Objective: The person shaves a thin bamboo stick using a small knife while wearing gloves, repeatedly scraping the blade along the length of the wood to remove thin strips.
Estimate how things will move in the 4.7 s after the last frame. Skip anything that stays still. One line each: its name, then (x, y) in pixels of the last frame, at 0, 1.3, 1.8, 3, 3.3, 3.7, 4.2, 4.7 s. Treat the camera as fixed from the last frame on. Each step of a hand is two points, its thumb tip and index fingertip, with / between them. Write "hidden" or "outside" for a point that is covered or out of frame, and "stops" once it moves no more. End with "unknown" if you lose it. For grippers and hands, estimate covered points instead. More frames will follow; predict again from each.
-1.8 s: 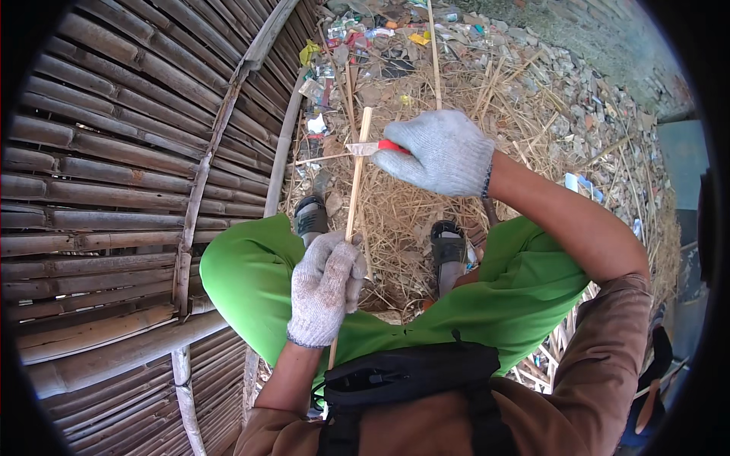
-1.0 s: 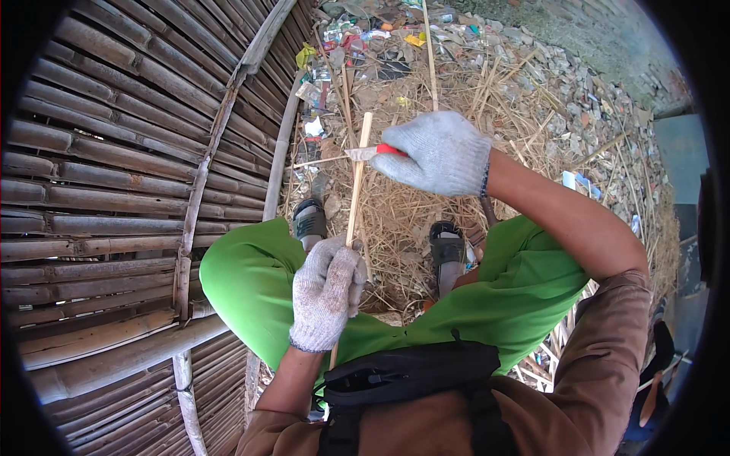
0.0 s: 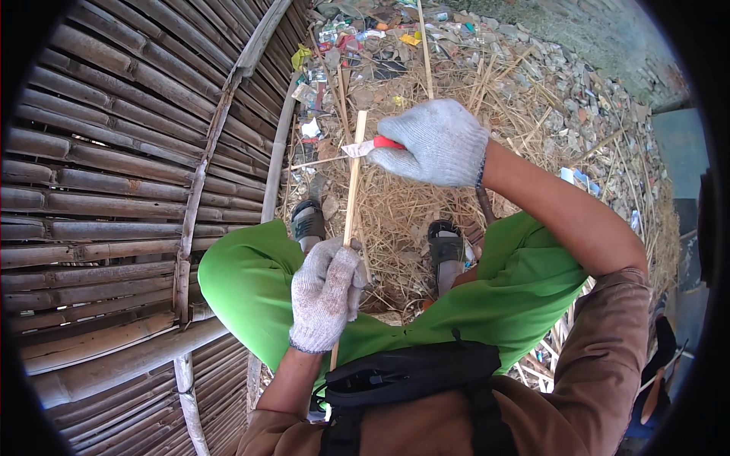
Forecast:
small red-handled knife: (384, 142) (443, 51) (382, 147) (401, 103) (395, 104) (402, 111) (395, 133) (389, 112)
left hand: (349, 252)/(355, 246) (347, 257)/(357, 253) (342, 258)/(353, 253) (344, 258)/(356, 257) (358, 256)/(363, 254) (355, 250)/(359, 247) (333, 245)/(342, 236) (339, 258)/(355, 252)
right hand: (376, 163)/(399, 147) (439, 47)/(460, 61) (372, 159)/(400, 150) (381, 127)/(405, 125) (366, 122)/(394, 142) (376, 127)/(400, 141) (387, 152)/(409, 143) (377, 131)/(404, 126)

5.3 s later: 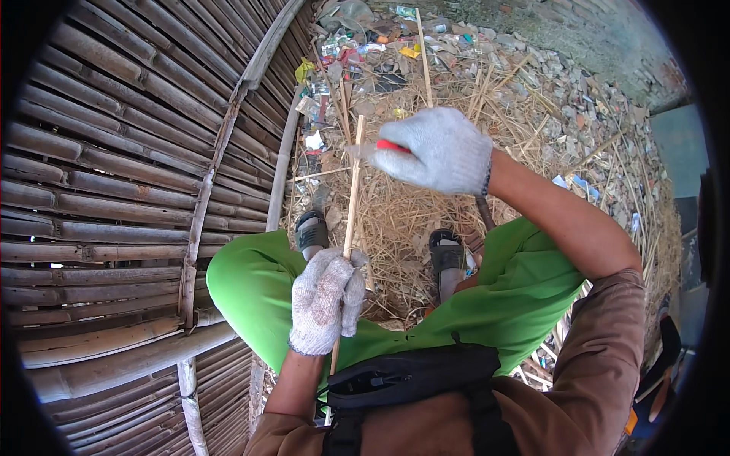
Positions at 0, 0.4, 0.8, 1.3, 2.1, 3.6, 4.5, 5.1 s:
small red-handled knife: (387, 146) (394, 136) (414, 97) (387, 164) (398, 124) (406, 122) (421, 102) (407, 116)
left hand: (343, 263)/(360, 262) (342, 261)/(360, 265) (347, 271)/(363, 271) (354, 265)/(363, 259) (352, 268)/(363, 268) (345, 270)/(356, 265) (355, 272)/(356, 262) (348, 267)/(356, 262)
right hand: (378, 155)/(405, 147) (387, 146)/(408, 141) (396, 118)/(425, 121) (376, 178)/(408, 170) (388, 134)/(418, 137) (398, 132)/(419, 130) (404, 114)/(428, 119) (398, 129)/(424, 131)

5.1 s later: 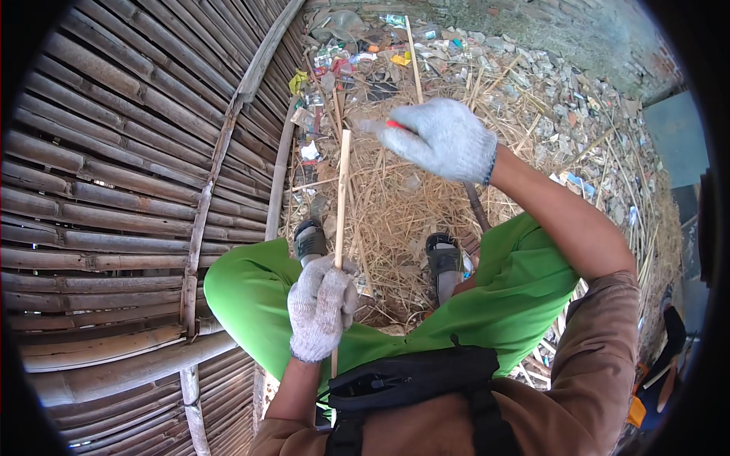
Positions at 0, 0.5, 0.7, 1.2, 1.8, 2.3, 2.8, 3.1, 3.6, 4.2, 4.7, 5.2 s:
small red-handled knife: (394, 124) (371, 170) (374, 123) (377, 171) (388, 146) (422, 86) (386, 125) (383, 152) (397, 119) (401, 99) (379, 150) (370, 184)
right hand: (385, 137)/(411, 138) (363, 195)/(382, 175) (373, 137)/(397, 127) (367, 183)/(391, 171) (382, 151)/(407, 150) (403, 95)/(431, 107) (376, 142)/(405, 141) (374, 164)/(401, 163) (383, 127)/(405, 130) (384, 123)/(415, 126) (365, 166)/(400, 162) (360, 197)/(390, 189)

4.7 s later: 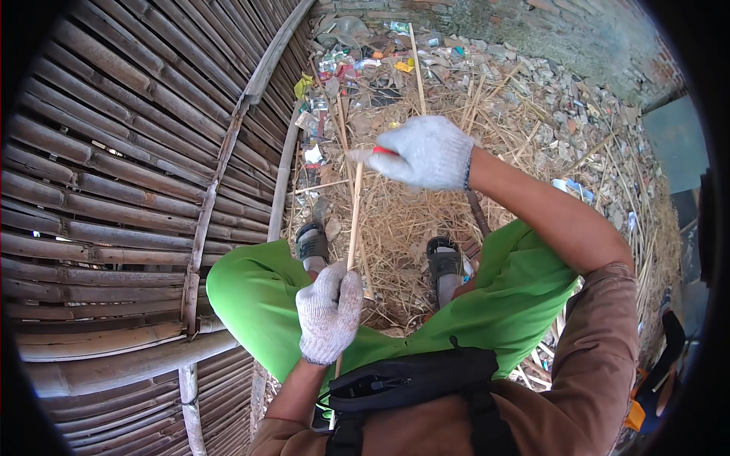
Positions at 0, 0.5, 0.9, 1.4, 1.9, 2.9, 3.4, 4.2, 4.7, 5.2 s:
thin bamboo stick: (351, 253) (351, 254) (349, 253) (345, 255) (373, 258) (371, 271) (363, 274) stops
small red-handled knife: (382, 150) (374, 183) (404, 119) (433, 87) (415, 127) (398, 202) (413, 159) (407, 155) (383, 208) (380, 212)
left hand: (351, 275)/(350, 272) (351, 273)/(354, 275) (348, 273)/(354, 273) (348, 272)/(357, 272) (384, 243)/(392, 233) (380, 246)/(377, 241) (366, 257)/(369, 266) (362, 264)/(361, 264) stops
right hand: (369, 166)/(402, 163) (364, 195)/(393, 188) (392, 126)/(418, 134) (417, 98)/(442, 109) (392, 134)/(392, 147) (387, 213)/(410, 208) (405, 162)/(417, 163) (396, 164)/(417, 167) (375, 220)/(393, 214) (373, 212)/(390, 208)

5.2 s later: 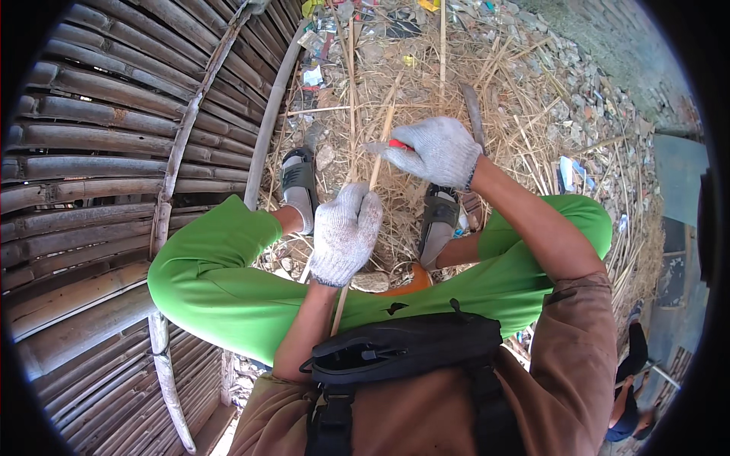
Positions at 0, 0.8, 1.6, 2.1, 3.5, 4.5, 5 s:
small red-handled knife: (397, 144) (392, 152) (401, 147) (406, 121) (419, 104) (427, 89) (394, 162)
right hand: (391, 142)/(408, 142) (384, 163)/(400, 156) (390, 154)/(413, 155) (401, 123)/(420, 128) (404, 122)/(424, 124) (411, 98)/(436, 109) (383, 176)/(408, 166)

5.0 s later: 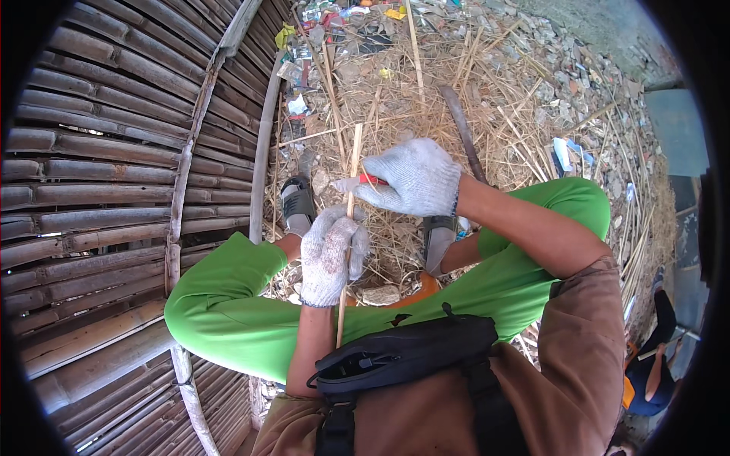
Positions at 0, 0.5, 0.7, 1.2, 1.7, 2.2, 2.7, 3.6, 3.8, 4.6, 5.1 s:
small red-handled knife: (368, 179) (380, 138) (372, 167) (423, 58) (377, 137) (367, 168) (377, 138) (395, 91) (369, 160) (368, 175) (393, 100)
right hand: (359, 194)/(384, 180) (370, 144)/(398, 140) (363, 181)/(389, 170) (412, 64)/(434, 75) (365, 146)/(391, 142) (358, 176)/(385, 165) (364, 149)/(393, 146) (382, 102)/(406, 101) (363, 175)/(385, 163) (358, 188)/(385, 178) (381, 117)/(409, 120)

